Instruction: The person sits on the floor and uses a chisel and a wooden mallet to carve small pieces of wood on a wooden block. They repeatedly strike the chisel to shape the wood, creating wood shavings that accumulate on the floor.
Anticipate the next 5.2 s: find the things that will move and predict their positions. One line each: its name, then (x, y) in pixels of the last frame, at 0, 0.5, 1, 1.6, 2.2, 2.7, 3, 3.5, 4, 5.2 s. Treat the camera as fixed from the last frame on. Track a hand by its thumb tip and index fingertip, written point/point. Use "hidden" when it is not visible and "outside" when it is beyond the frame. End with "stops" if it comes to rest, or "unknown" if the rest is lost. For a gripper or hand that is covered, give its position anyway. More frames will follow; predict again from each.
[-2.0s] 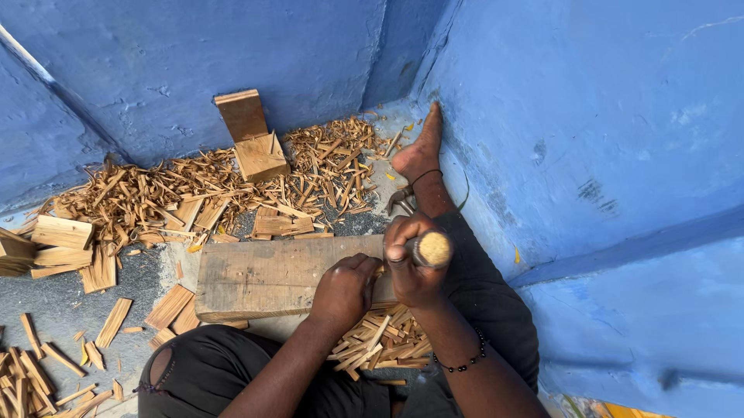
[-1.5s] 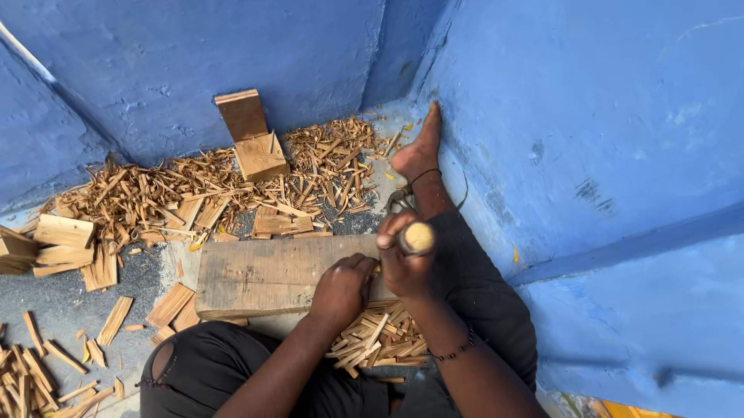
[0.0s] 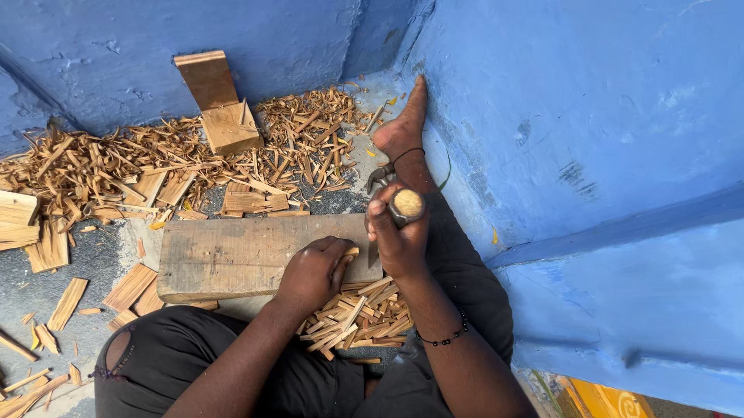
wooden-handled chisel: (400, 210) (395, 208) (397, 209) (394, 212) (425, 239) (417, 236) (406, 227) (411, 226) (396, 228) (397, 219)
right hand: (374, 203)/(380, 214) (364, 204)/(371, 211) (365, 204)/(371, 215) (358, 205)/(372, 212) (387, 233)/(397, 238) (374, 229)/(387, 229) (370, 218)/(385, 218) (370, 220)/(383, 225) (368, 220)/(381, 223) (363, 211)/(377, 213)

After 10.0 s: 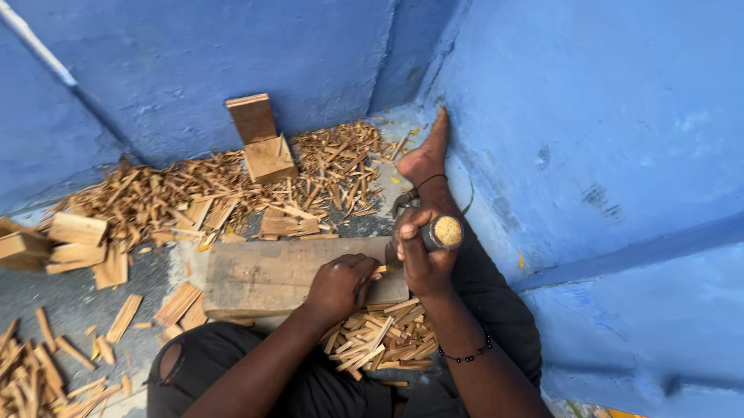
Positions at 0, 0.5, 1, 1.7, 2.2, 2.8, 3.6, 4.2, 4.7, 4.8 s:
wooden-handled chisel: (432, 236) (427, 238) (416, 232) (415, 231) (416, 219) (438, 228) (423, 221) (422, 222) (420, 229) (424, 235)
small wooden stick: (380, 269) (378, 266) (374, 270) (368, 266) (364, 265) (377, 275) (377, 272) stops
right hand: (405, 225)/(412, 233) (389, 231)/(403, 233) (383, 227)/(396, 228) (391, 220)/(397, 230) (395, 214)/(399, 219) (417, 220)/(415, 233) (401, 217)/(401, 227) (399, 216)/(398, 226) (393, 223)/(397, 228) (396, 234)/(399, 235)

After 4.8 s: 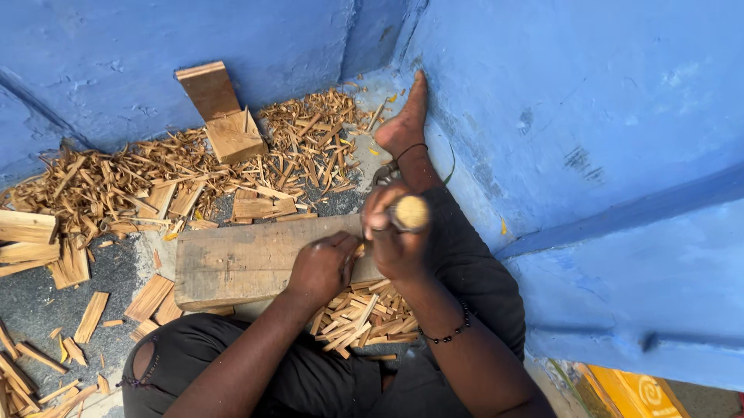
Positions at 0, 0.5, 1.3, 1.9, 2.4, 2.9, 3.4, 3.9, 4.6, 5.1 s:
wooden-handled chisel: (405, 215) (415, 224) (400, 211) (414, 216) (389, 206) (400, 196) (398, 199) (402, 201) (395, 195) (421, 210)
right hand: (374, 216)/(379, 216) (381, 228)/(384, 222) (371, 217)/(377, 215) (383, 222)/(386, 218) (363, 202)/(369, 209) (382, 195)/(384, 196) (379, 191)/(379, 204) (378, 193)/(379, 207) (368, 193)/(368, 204) (392, 221)/(385, 216)

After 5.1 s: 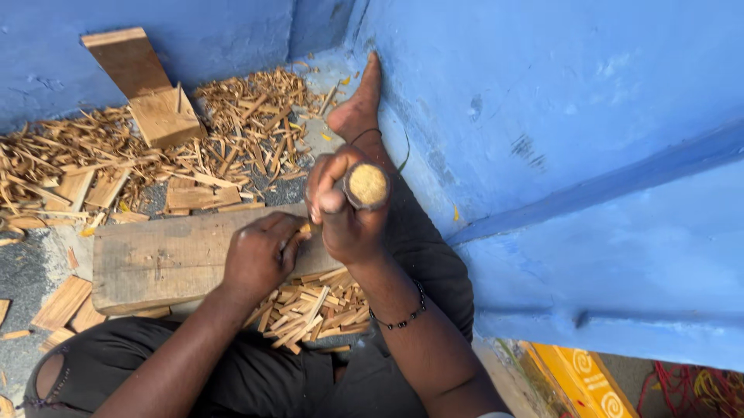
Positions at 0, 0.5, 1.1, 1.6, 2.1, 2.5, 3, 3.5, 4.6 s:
wooden-handled chisel: (362, 188) (351, 197) (335, 188) (333, 188) (353, 193) (353, 197) (327, 190) (348, 184) (328, 185)
right hand: (328, 201)/(326, 196) (315, 203)/(322, 198) (298, 183)/(309, 184) (298, 189)/(309, 190) (313, 189)/(323, 192) (317, 198)/(324, 199) (296, 184)/(309, 190) (322, 172)/(331, 185) (290, 186)/(304, 188)

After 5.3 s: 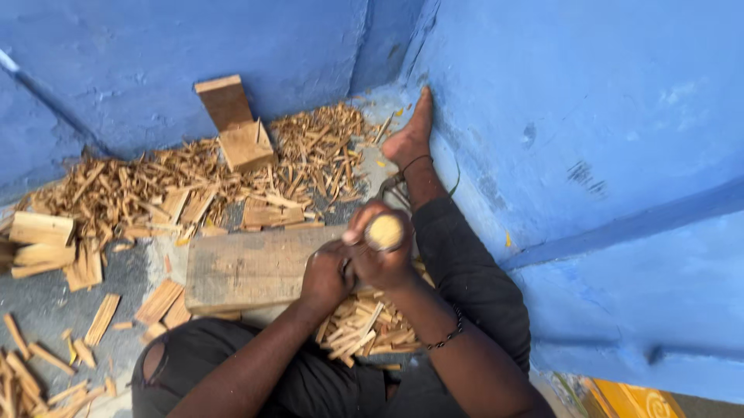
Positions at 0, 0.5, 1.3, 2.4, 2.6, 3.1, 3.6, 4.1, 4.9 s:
wooden-handled chisel: (380, 235) (406, 216) (394, 212) (397, 220) (427, 207) (378, 229) (394, 242) (400, 239) (393, 241)
small wooden stick: (360, 250) (359, 249) (359, 254) (359, 257) (366, 254) (345, 228) (371, 226) (374, 234) (345, 238)
thin wooden sliver: hidden hidden hidden hidden (357, 248) (323, 223) (322, 223) hidden hidden
left hand: (352, 263)/(357, 251) (355, 257)/(357, 250) (365, 266)/(356, 257) (360, 270)/(357, 259) (359, 267)/(349, 261) (338, 241)/(340, 237) (328, 235)/(335, 216) (367, 278)/(366, 263) (330, 238)/(329, 232)
right hand: (348, 228)/(362, 228) (377, 216)/(383, 220) (361, 207)/(371, 213) (374, 209)/(382, 211) (417, 187)/(427, 190) (346, 227)/(355, 210) (370, 214)/(364, 206) (378, 218)/(374, 208) (364, 222)/(368, 219)

